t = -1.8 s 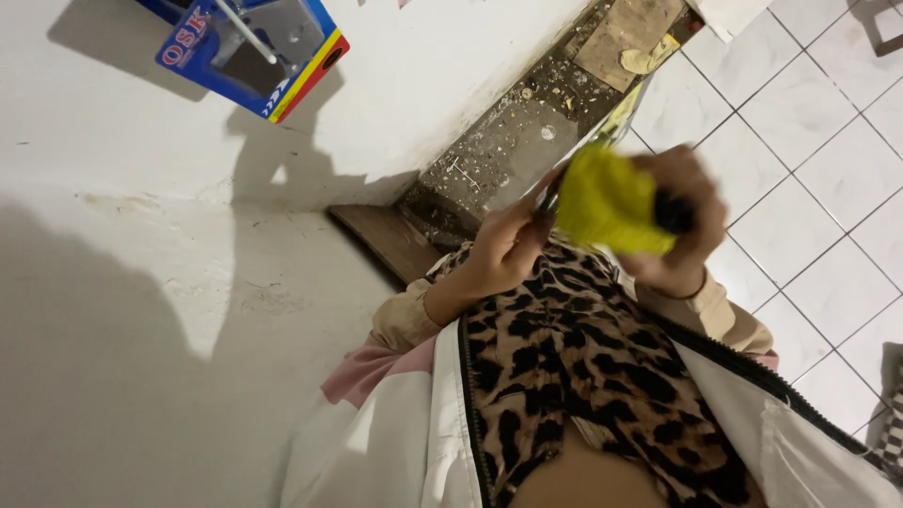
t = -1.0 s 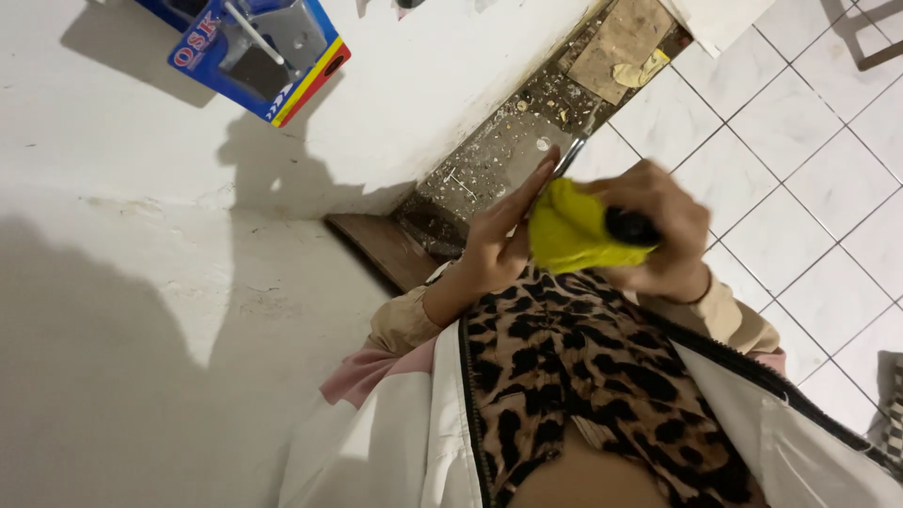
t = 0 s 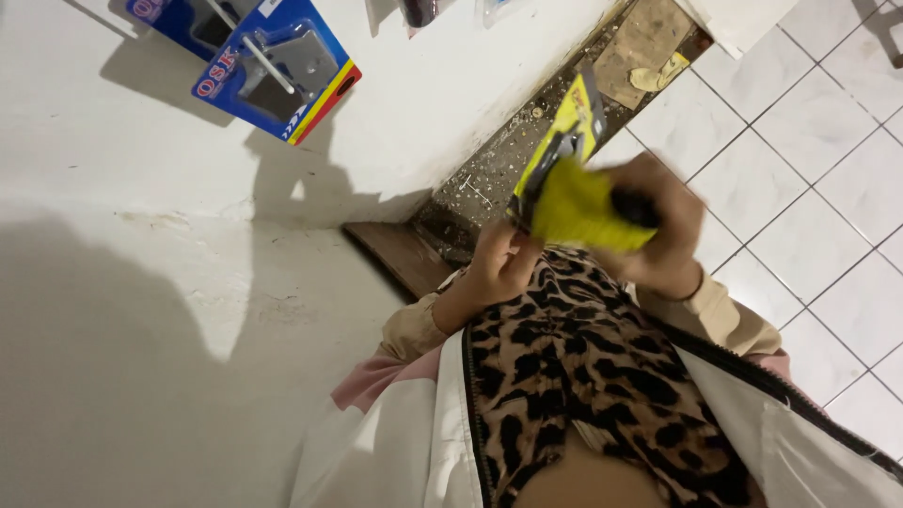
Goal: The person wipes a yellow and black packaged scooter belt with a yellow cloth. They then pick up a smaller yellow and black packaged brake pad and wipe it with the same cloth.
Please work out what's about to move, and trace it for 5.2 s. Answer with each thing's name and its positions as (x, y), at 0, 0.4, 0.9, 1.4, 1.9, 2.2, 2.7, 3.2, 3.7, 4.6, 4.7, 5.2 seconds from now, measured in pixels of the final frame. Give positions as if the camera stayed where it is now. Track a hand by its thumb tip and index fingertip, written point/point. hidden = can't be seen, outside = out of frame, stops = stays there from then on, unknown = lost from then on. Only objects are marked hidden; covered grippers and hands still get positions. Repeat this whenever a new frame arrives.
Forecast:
yellow and black brake pad package: (560, 148) (551, 144) (543, 147) (512, 138) (507, 159) (527, 171) (553, 171) (536, 204) (536, 207) (532, 183) (542, 168) (550, 168)
folded yellow and black cloth: (593, 209) (577, 228) (598, 178) (570, 210) (555, 237) (564, 239) (566, 235) (608, 201) (600, 217) (592, 200) (565, 244) (575, 214)
left hand: (541, 238)/(550, 234) (527, 231)/(536, 197) (530, 230)/(532, 207) (510, 227)/(509, 198) (516, 242)/(530, 222) (526, 250)/(537, 228) (534, 252)/(536, 213) (540, 232)/(541, 188) (532, 245)/(537, 195) (525, 256)/(536, 240) (523, 255)/(531, 256) (553, 256)/(557, 247)
right hand: (580, 227)/(609, 186) (578, 256)/(584, 198) (579, 200)/(612, 155) (566, 232)/(583, 186) (555, 269)/(564, 212) (576, 273)/(581, 221) (565, 275)/(575, 206) (585, 229)/(628, 170) (592, 257)/(617, 190) (581, 228)/(600, 174) (566, 269)/(566, 221) (567, 237)/(589, 184)

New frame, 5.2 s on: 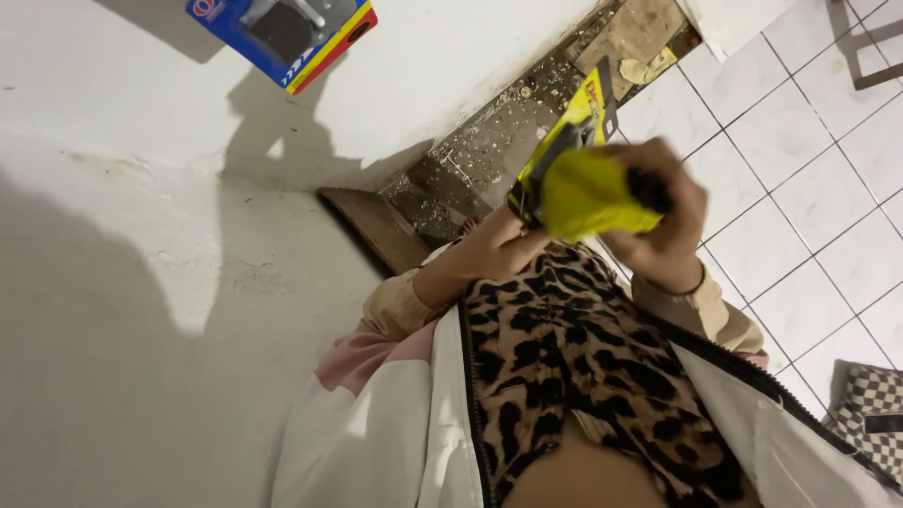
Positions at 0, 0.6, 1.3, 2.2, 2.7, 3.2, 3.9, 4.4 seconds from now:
yellow and black brake pad package: (567, 144) (567, 148) (568, 171) (560, 185) (567, 191) (561, 197) (563, 184) (559, 184)
folded yellow and black cloth: (598, 195) (563, 213) (658, 161) (638, 190) (641, 197) (637, 204) (605, 222) (602, 218)
left hand: (556, 237)/(563, 229) (555, 222)/(560, 180) (525, 151)/(564, 156) (563, 223)/(579, 154) (559, 230)/(592, 163) (566, 228)/(587, 163) (561, 224)/(586, 156) (559, 220)/(578, 158)
right hand: (585, 218)/(619, 165) (562, 237)/(574, 185) (660, 179)/(663, 130) (618, 217)/(661, 160) (624, 232)/(657, 161) (622, 241)/(652, 169) (598, 248)/(606, 202) (590, 241)/(602, 199)

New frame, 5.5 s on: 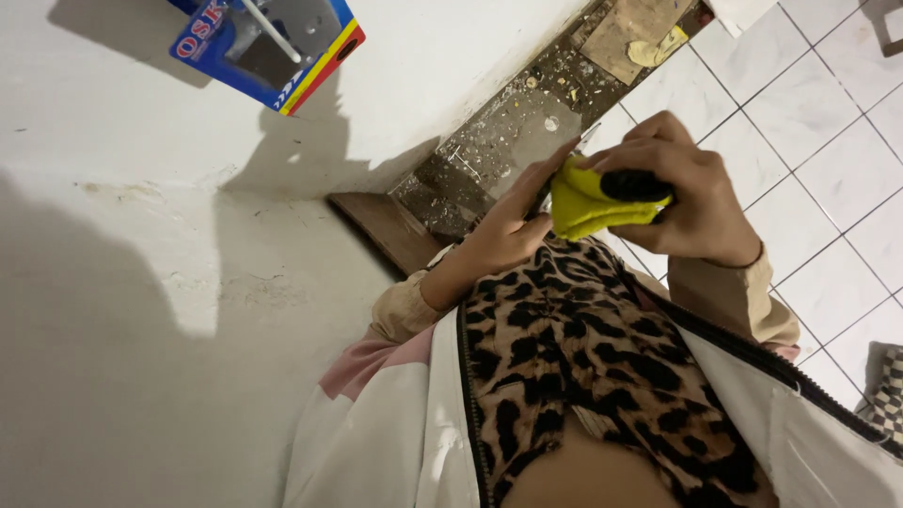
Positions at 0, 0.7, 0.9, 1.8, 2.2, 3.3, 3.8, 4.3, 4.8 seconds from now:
yellow and black brake pad package: (553, 178) (547, 174) (538, 174) (535, 199) (532, 186) (532, 166) (528, 168) (525, 175) (510, 154)
folded yellow and black cloth: (607, 199) (634, 155) (655, 144) (587, 195) (587, 200) (572, 208) (563, 226) (579, 191) (622, 162)
left hand: (553, 215)/(571, 146) (546, 220)/(554, 196) (542, 217)/(546, 198) (508, 139)/(554, 117) (522, 166)/(547, 141) (529, 148)/(544, 100) (514, 137)/(522, 97) (502, 140)/(551, 128) (459, 125)/(541, 112)
right hand: (600, 223)/(604, 174) (628, 191)/(639, 120) (644, 180)/(674, 99) (571, 211)/(584, 161) (575, 220)/(579, 172) (581, 215)/(552, 220) (572, 225)/(544, 223) (578, 202)/(567, 180) (602, 175)/(647, 123)

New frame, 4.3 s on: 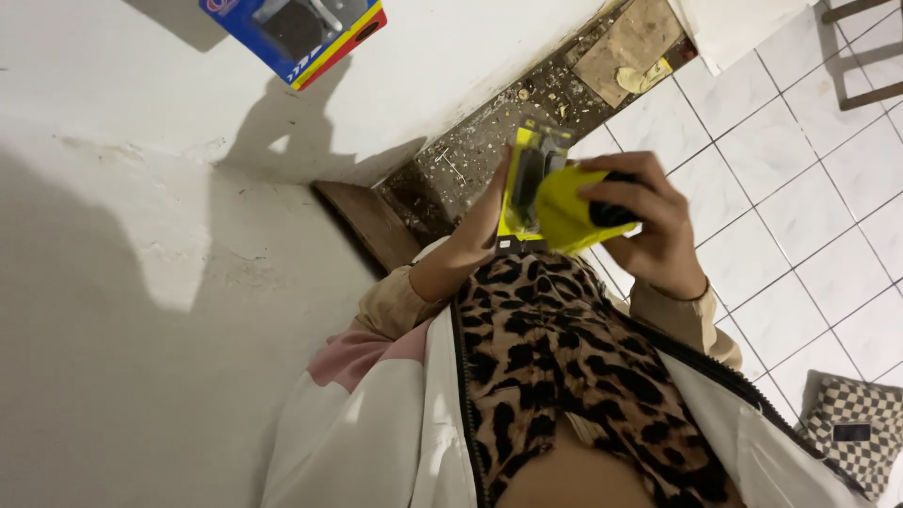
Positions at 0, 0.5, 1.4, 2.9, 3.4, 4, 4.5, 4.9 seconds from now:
yellow and black brake pad package: (531, 183) (518, 161) (510, 166) (509, 154) (517, 158) (537, 150) (550, 166) (539, 161)
folded yellow and black cloth: (586, 207) (631, 184) (636, 163) (637, 183) (648, 189) (642, 188) (646, 180) (630, 181)
left hand: (516, 146)/(559, 140) (472, 125)/(554, 123) (450, 151)/(524, 128) (527, 204)/(544, 146) (530, 205)/(548, 148) (537, 198)/(549, 166) (534, 201)/(551, 183) (528, 201)/(549, 179)
right hand: (582, 217)/(577, 195) (608, 194)/(661, 149) (621, 181)/(669, 130) (623, 202)/(666, 149) (629, 203)/(677, 158) (609, 208)/(670, 171) (614, 200)/(675, 162) (606, 214)/(644, 153)

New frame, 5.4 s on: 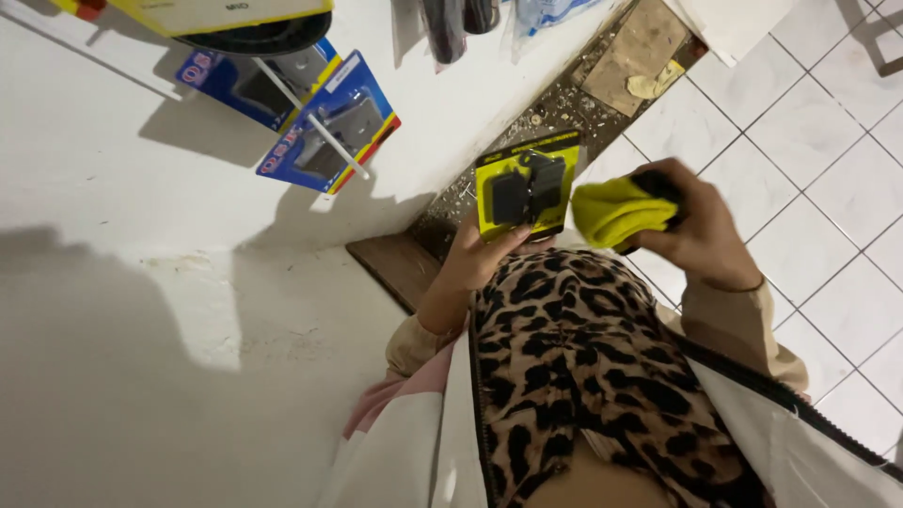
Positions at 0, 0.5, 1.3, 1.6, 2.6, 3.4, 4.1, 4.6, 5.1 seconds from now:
yellow and black brake pad package: (526, 189) (558, 191) (557, 195) (560, 187) (551, 180) (567, 177) (570, 166) (577, 166) (576, 157)
folded yellow and black cloth: (625, 209) (662, 184) (653, 181) (688, 166) (665, 159) (628, 194) (599, 201) (588, 229) (609, 202)
left hand: (526, 234)/(532, 201) (548, 233)/(558, 212) (552, 239)/(559, 218) (547, 227)/(551, 204) (534, 211)/(533, 187) (539, 225)/(558, 194) (547, 226)/(557, 184) (546, 224)/(553, 172) (548, 218)/(559, 170)
right hand: (625, 246)/(631, 179) (657, 213)/(705, 148) (640, 213)/(668, 142) (668, 184)/(729, 125) (665, 161)/(696, 120) (610, 218)/(661, 182) (593, 234)/(617, 176) (585, 249)/(590, 207) (606, 220)/(618, 171)

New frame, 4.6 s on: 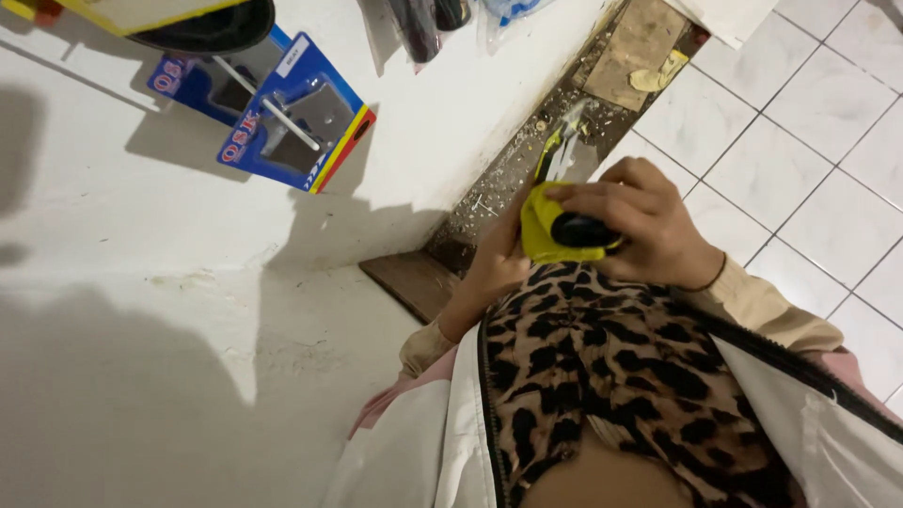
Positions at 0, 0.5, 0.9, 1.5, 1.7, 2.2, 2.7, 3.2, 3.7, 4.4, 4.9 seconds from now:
yellow and black brake pad package: (556, 169) (551, 160) (547, 170) (550, 179) (547, 172) (551, 176) (548, 189) (549, 179) (529, 170) (544, 176) (526, 168)
folded yellow and black cloth: (567, 226) (584, 197) (582, 197) (565, 238) (588, 192) (572, 227) (609, 183) (563, 243) (569, 225) (569, 241) (607, 183)
left hand: (534, 228)/(533, 177) (533, 221)/(536, 174) (540, 243)/(532, 195) (541, 243)/(526, 186) (547, 233)/(540, 188) (541, 234)/(536, 187) (535, 231)/(541, 194) (528, 240)/(523, 188) (529, 240)/(519, 192) (547, 249)/(533, 193) (537, 236)/(528, 191)
right hand: (566, 245)/(566, 205) (583, 215)/(588, 167) (571, 227)/(580, 174) (567, 248)/(562, 202) (581, 218)/(595, 158) (566, 244)/(570, 197) (588, 213)/(616, 148) (556, 255)/(549, 223) (563, 235)/(556, 203) (566, 255)/(559, 214) (596, 197)/(613, 150)

